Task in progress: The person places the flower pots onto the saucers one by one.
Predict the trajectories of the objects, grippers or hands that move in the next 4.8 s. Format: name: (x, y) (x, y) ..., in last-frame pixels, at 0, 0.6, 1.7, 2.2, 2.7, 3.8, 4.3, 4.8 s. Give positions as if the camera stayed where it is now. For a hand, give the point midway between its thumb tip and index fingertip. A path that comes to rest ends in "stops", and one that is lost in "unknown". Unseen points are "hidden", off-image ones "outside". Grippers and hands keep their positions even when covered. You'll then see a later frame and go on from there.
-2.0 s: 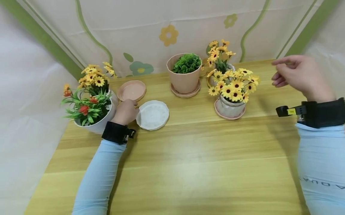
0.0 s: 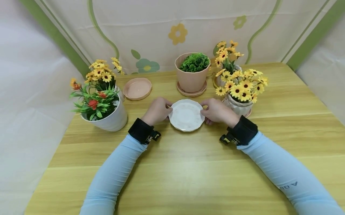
white scalloped saucer: (187, 115) (196, 118) stops
white pot with red flowers and green leaves: (104, 111) (104, 111) (104, 111) (104, 111) (106, 108) (164, 97) (186, 104) (188, 105)
left hand: (173, 107) (155, 90) (81, 100) unknown

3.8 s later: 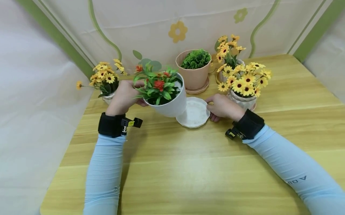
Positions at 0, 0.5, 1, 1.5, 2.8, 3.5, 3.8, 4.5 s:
white pot with red flowers and green leaves: (165, 95) (188, 101) (190, 103) stops
pink saucer: (141, 87) (141, 87) (141, 87) (141, 87) (141, 87) (141, 87) (143, 88) (149, 94)
left hand: (150, 87) (171, 90) (177, 91) (178, 91) (144, 86) (132, 97) (132, 97) (134, 100)
right hand: (206, 104) (206, 105) (207, 106) (207, 106) (210, 109) stops

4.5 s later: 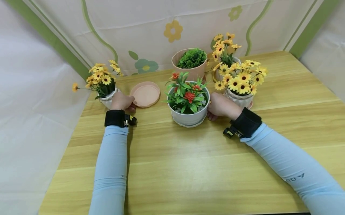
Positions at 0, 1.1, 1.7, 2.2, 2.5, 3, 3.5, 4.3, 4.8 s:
small white ribbed pot with yellow daisies: (105, 85) (105, 85) (105, 85) (105, 85) (105, 85) (105, 85) (105, 85) (110, 88) (122, 80)
left hand: (131, 100) (135, 101) (136, 99) (132, 95) (108, 88) (99, 96) (105, 98) (106, 97) (116, 89)

